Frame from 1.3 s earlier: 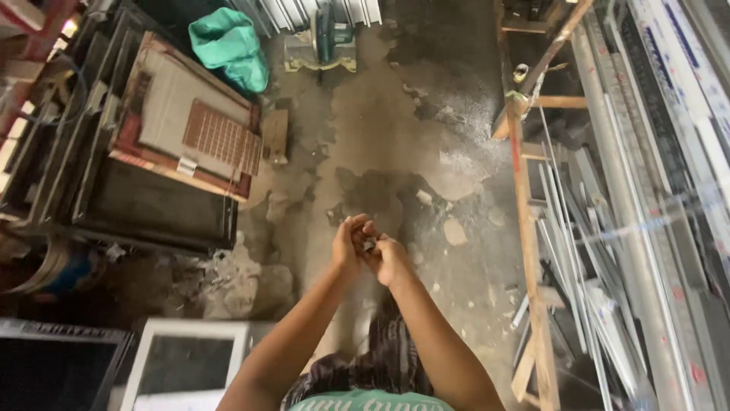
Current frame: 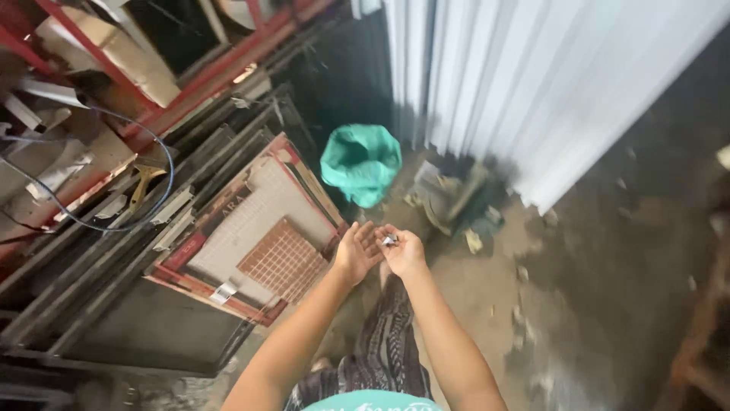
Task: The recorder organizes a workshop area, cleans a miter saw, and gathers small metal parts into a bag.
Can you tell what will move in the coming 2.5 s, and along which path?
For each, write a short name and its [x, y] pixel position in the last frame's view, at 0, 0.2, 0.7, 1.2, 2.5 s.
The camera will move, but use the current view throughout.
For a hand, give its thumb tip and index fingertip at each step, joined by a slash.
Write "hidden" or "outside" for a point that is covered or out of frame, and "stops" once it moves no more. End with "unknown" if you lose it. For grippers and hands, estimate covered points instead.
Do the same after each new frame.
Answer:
small metal parts: [390, 240] [382, 173] hidden hidden hidden
left hand: [355, 223]/[373, 222] [350, 174]/[364, 173] [320, 163]/[331, 157] outside/[234, 375] outside
right hand: [399, 230]/[387, 225] [397, 159]/[386, 162] [356, 133]/[353, 136] [249, 354]/[235, 361] outside

